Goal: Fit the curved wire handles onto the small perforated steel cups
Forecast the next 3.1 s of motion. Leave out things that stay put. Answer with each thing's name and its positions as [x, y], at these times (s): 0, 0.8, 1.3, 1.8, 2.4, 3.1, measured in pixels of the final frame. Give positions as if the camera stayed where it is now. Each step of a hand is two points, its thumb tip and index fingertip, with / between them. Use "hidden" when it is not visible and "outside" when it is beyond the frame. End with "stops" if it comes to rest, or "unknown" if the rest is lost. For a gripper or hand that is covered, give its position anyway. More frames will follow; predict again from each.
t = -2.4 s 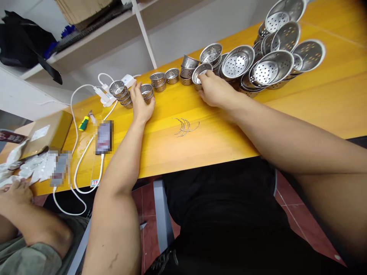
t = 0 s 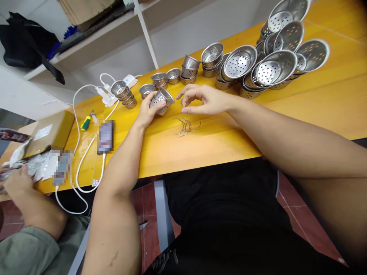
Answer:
small perforated steel cup: [164, 99] [167, 94] [164, 92] [144, 84] [147, 89] [147, 88]
small perforated steel cup: [160, 108] [162, 106] [169, 107] stops
left hand: [164, 103]/[162, 97] [169, 108]/[162, 90] [163, 91]/[162, 90] [153, 93]/[136, 79] [154, 92]/[141, 86] [152, 93]/[143, 85]
right hand: [181, 116]/[184, 111] [173, 112]/[174, 98] [170, 117]/[175, 106] [174, 116]/[177, 104] [175, 118]/[178, 106] [174, 119]/[179, 107]

